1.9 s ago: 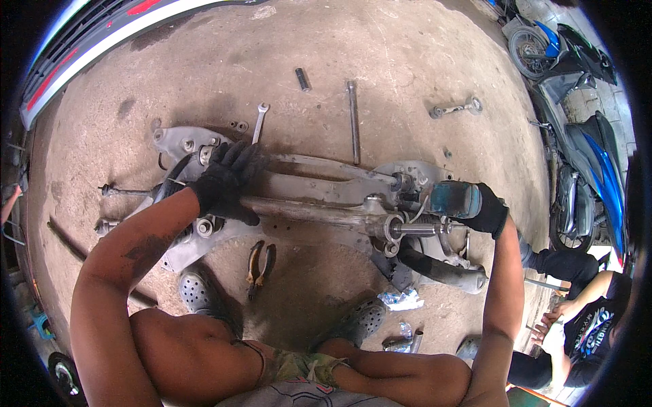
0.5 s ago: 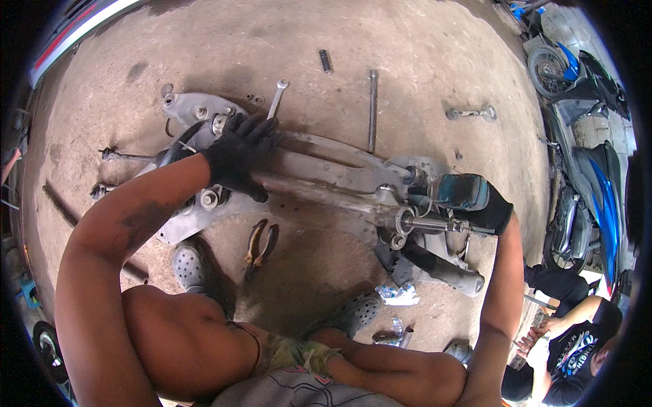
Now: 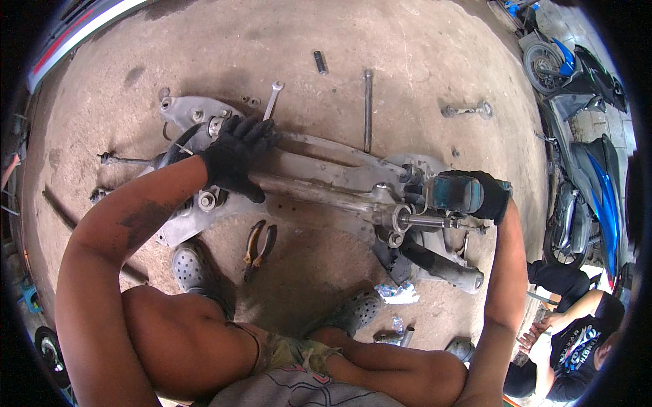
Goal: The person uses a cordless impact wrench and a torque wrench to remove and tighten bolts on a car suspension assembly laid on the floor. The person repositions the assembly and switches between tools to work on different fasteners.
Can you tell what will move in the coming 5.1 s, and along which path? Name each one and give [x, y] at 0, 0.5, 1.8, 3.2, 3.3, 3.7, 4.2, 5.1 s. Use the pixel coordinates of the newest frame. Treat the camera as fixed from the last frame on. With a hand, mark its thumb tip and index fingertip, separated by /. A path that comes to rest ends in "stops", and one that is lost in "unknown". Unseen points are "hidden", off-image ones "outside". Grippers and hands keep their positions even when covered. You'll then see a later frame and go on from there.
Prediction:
teal cordless impact wrench: [455, 193] [457, 187] [453, 182] [542, 245] [520, 296] [406, 319] [427, 318] [421, 322]
long steel wrench handle: [390, 337] [390, 337] [390, 337] [390, 337] [390, 337] [390, 337] [390, 337] [389, 360]
short steel socket: hidden hidden hidden [246, 148] [257, 142] hidden hidden [283, 170]
left hand: [255, 196]/[273, 131] [256, 199]/[276, 131] [255, 198]/[275, 131] [266, 163]/[253, 162] [274, 159]/[257, 151] [231, 152]/[248, 137] [247, 151]/[261, 137] [309, 178]/[293, 173]
right hand: [456, 213]/[449, 183] [460, 206]/[451, 179] [466, 205]/[459, 179] [496, 279]/[506, 234] [473, 304]/[483, 253] [395, 327]/[408, 298] [425, 316]/[435, 302] [361, 348]/[366, 343]

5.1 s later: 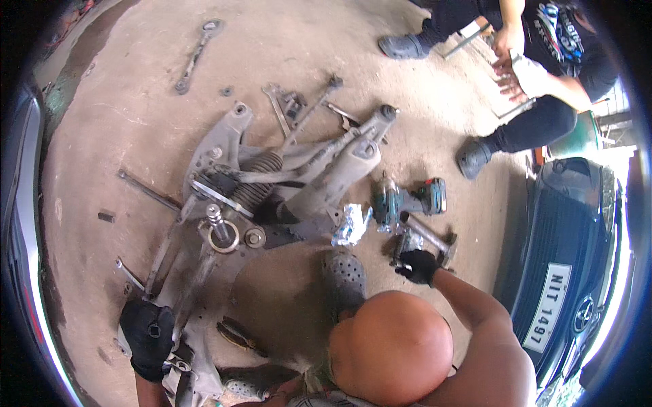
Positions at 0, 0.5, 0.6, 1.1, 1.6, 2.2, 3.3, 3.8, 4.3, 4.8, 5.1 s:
long steel wrench handle: [418, 266] [309, 290] [298, 307] [315, 315] [295, 302] [282, 312] hidden [303, 307] [304, 306] [198, 349] [104, 343]
dark deep socket: hidden [289, 295] [278, 315] [278, 287] [279, 257] [314, 252] stops
short steel socket: [154, 331] hidden hidden hidden hidden hidden hidden hidden hidden hidden [104, 329]
left hand: [165, 310]/[159, 320] [279, 334]/[259, 316] [273, 327]/[258, 308] [262, 348]/[254, 344] [286, 324]/[278, 314] [293, 318]/[287, 314] [284, 318]/[278, 300] [286, 312]/[280, 308] [298, 312]/[290, 304] [168, 330]/[177, 315] [76, 326]/[99, 316]
right hand: [397, 272]/[398, 261] [317, 308]/[295, 297] [309, 319]/[287, 308] [304, 315]/[290, 312] [302, 304]/[294, 305] [293, 313]/[288, 310] [274, 299]/[266, 297] [289, 300]/[274, 297] [301, 296]/[288, 295] [320, 285]/[314, 268] [143, 286]/[154, 264]

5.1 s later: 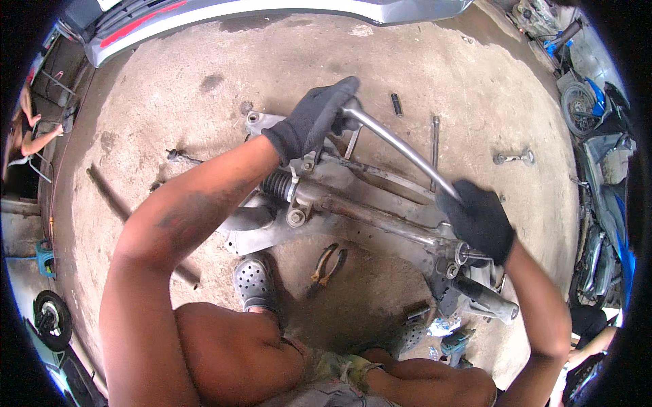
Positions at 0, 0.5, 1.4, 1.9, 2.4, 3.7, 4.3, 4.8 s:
long steel wrench handle: [410, 153] [380, 140] [353, 184] [345, 195] [313, 204] [344, 196] [377, 164] [377, 158]
short steel socket: [350, 121] [328, 132] hidden hidden hidden hidden hidden hidden
left hand: [354, 79]/[360, 115] [329, 102]/[332, 122] [332, 105]/[334, 129] [329, 109]/[326, 130] [333, 113]/[327, 132] [326, 109]/[323, 125] [313, 97]/[312, 119] [314, 95]/[317, 114]
right hand: [440, 198]/[450, 205] [403, 155]/[419, 161] [372, 223]/[376, 227] [362, 263]/[362, 248] [300, 280]/[301, 273] [358, 251]/[358, 251] [408, 190]/[413, 189] [412, 177]/[414, 168]

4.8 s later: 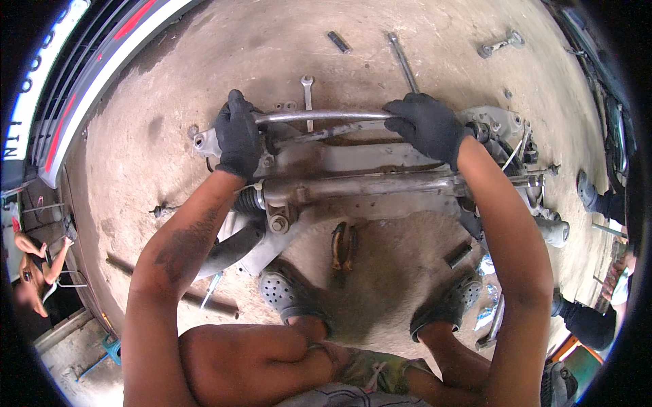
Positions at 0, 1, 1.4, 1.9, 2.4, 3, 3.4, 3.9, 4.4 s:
long steel wrench handle: [336, 115] [331, 135] [335, 125] [304, 179] [254, 198] [334, 92] [303, 71] [312, 78] [331, 89]
left hand: [234, 89]/[251, 104] [234, 94]/[251, 112] [242, 97]/[255, 111] [254, 91]/[261, 106] [264, 89]/[265, 111] [234, 87]/[257, 105] [233, 99]/[254, 113] [239, 96]/[261, 107] [249, 93]/[266, 110]
right hand: [387, 118]/[386, 105] [381, 155]/[386, 145] [388, 141]/[396, 137] [331, 225]/[337, 238] [251, 247]/[255, 257] [375, 91]/[381, 81] [340, 38]/[343, 27] [340, 67]/[348, 54] [339, 88]/[373, 83]

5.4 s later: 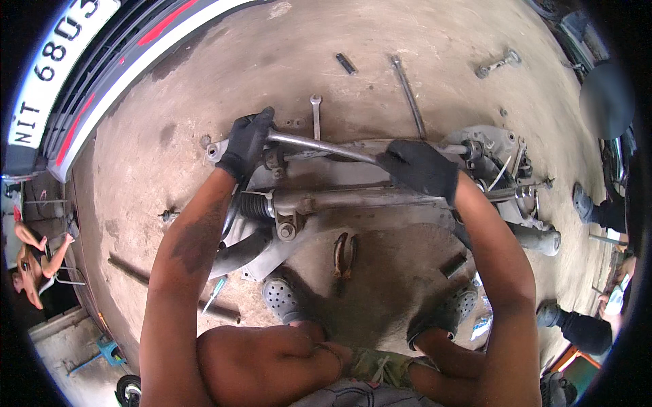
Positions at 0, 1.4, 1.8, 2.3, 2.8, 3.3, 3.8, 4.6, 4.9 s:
long steel wrench handle: [341, 152] [323, 184] [322, 184] [313, 192] [313, 201] [322, 189] [342, 92] [344, 115] [344, 119]
grey car suspension subframe assembly: [359, 186] [377, 180] stops
left hand: [272, 115]/[272, 125] [253, 110]/[255, 129] [256, 112]/[257, 129] [255, 114]/[258, 132] [267, 114]/[269, 132] [249, 99]/[257, 126] [256, 115]/[248, 111] [252, 103]/[266, 127] [249, 105]/[262, 127]
right hand: [374, 157]/[393, 171] [359, 221]/[361, 226] [362, 214]/[358, 207] [353, 229]/[354, 221] [347, 243]/[352, 237] [358, 228]/[362, 231] [396, 90]/[400, 87] [386, 117]/[401, 112] [386, 123]/[408, 120]

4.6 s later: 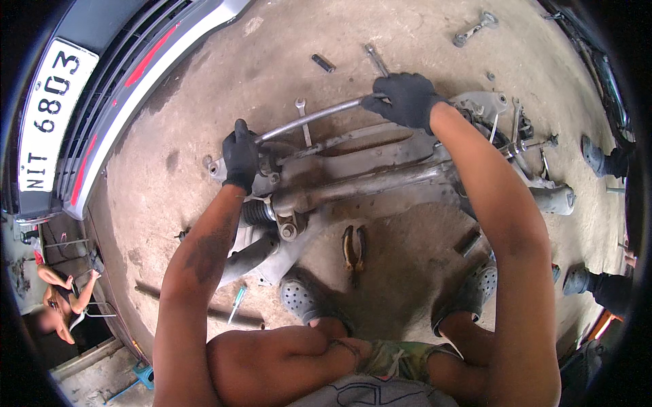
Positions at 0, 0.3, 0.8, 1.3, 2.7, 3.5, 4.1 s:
long steel wrench handle: [326, 111] [327, 115] [339, 128] [339, 137] [339, 150] [336, 156] [328, 155]
left hand: [239, 117]/[258, 137] [237, 120]/[254, 137] [244, 116]/[256, 135] [245, 117]/[256, 135] [254, 117]/[265, 136] [256, 119]/[266, 137] [250, 125]/[253, 135]
right hand: [365, 104]/[382, 96] [366, 110]/[390, 102] [368, 134]/[396, 129] [368, 144]/[395, 140] [391, 164]/[400, 162] [388, 175]/[398, 163] [381, 177]/[391, 167]

